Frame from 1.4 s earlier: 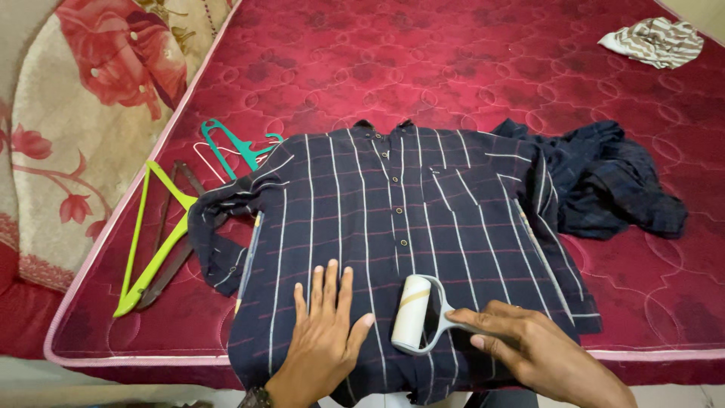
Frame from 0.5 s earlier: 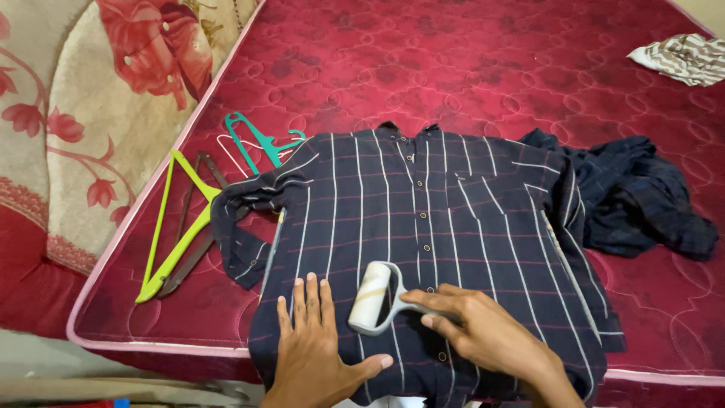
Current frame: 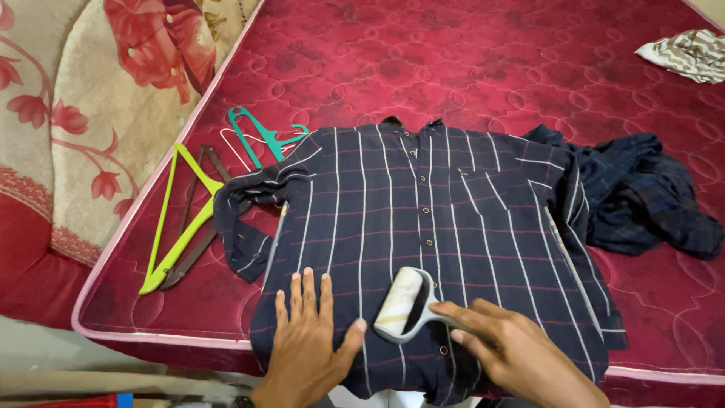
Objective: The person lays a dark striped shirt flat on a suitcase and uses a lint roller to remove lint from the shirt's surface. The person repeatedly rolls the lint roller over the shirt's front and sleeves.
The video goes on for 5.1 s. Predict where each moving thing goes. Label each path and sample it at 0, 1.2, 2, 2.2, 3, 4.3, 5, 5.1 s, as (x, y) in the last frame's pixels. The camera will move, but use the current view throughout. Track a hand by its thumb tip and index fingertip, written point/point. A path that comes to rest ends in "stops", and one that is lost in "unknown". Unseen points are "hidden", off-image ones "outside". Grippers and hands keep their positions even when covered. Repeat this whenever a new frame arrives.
white lint roller with gray handle: (409, 306) (364, 273) (302, 239) (295, 237) (410, 298) (408, 326) (288, 321) (295, 322)
left hand: (361, 327)/(321, 275) (357, 326)/(302, 279) (359, 326)/(296, 279) (358, 326)/(294, 280) (343, 329)/(286, 283) (324, 362)/(266, 299) (326, 393)/(270, 290) (331, 391)/(271, 289)
right hand: (450, 335)/(426, 300) (396, 296)/(380, 265) (335, 259)/(321, 236) (327, 258)/(313, 233) (456, 325)/(434, 297) (460, 340)/(432, 321) (333, 334)/(305, 313) (346, 339)/(319, 316)

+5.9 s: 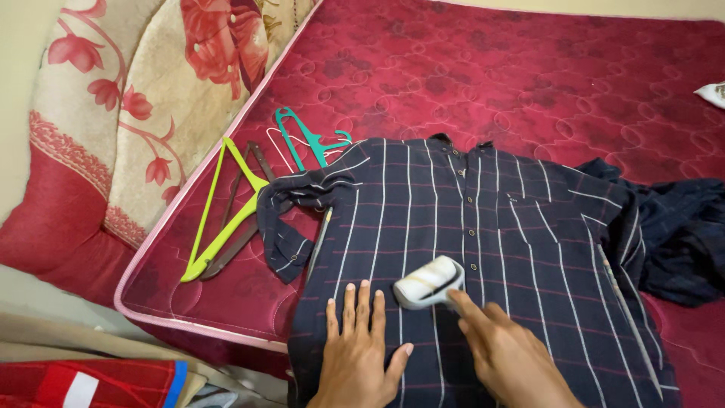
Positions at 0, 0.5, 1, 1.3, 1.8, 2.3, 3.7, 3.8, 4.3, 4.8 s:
white lint roller with gray handle: (432, 284) (397, 244) (420, 269) (392, 241) (364, 214) (444, 256) (442, 233) (441, 228) (418, 184) (430, 195)
left hand: (408, 348)/(374, 293) (407, 344)/(374, 291) (394, 305)/(376, 283) (394, 309)/(376, 276) (393, 310)/(375, 280) (395, 305)/(379, 268) (398, 272)/(381, 246) (400, 267)/(383, 244) (401, 257)/(387, 224) (399, 220)/(385, 208)
right hand: (465, 327)/(454, 286) (427, 277)/(417, 247) (450, 303)/(437, 266) (423, 266)/(410, 240) (390, 236)/(381, 212) (468, 297)/(463, 252) (461, 264)/(461, 234) (461, 256)/(460, 230) (434, 208)/(433, 188) (448, 222)/(448, 198)

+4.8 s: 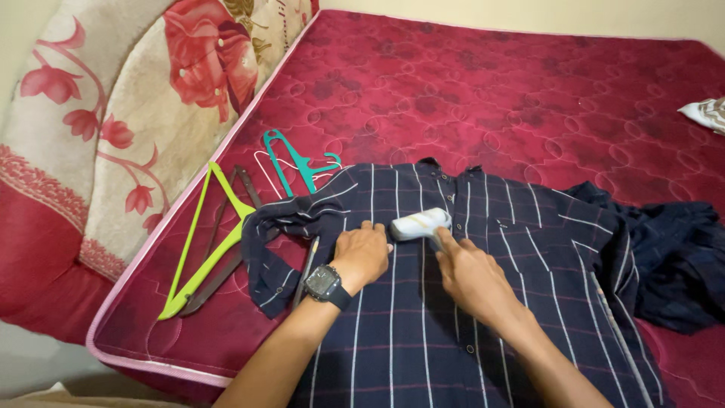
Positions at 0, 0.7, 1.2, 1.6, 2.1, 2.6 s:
white lint roller with gray handle: (423, 226) (417, 198) (419, 203) (412, 190) (395, 170) (406, 199)
left hand: (391, 249)/(377, 236) (389, 255)/(379, 231) (389, 254)/(376, 220) stops
right hand: (441, 254)/(441, 229) (432, 219)/(430, 201) (435, 223)/(433, 205) (426, 208)/(425, 193) (409, 185)/(409, 175) (425, 218)/(423, 197)

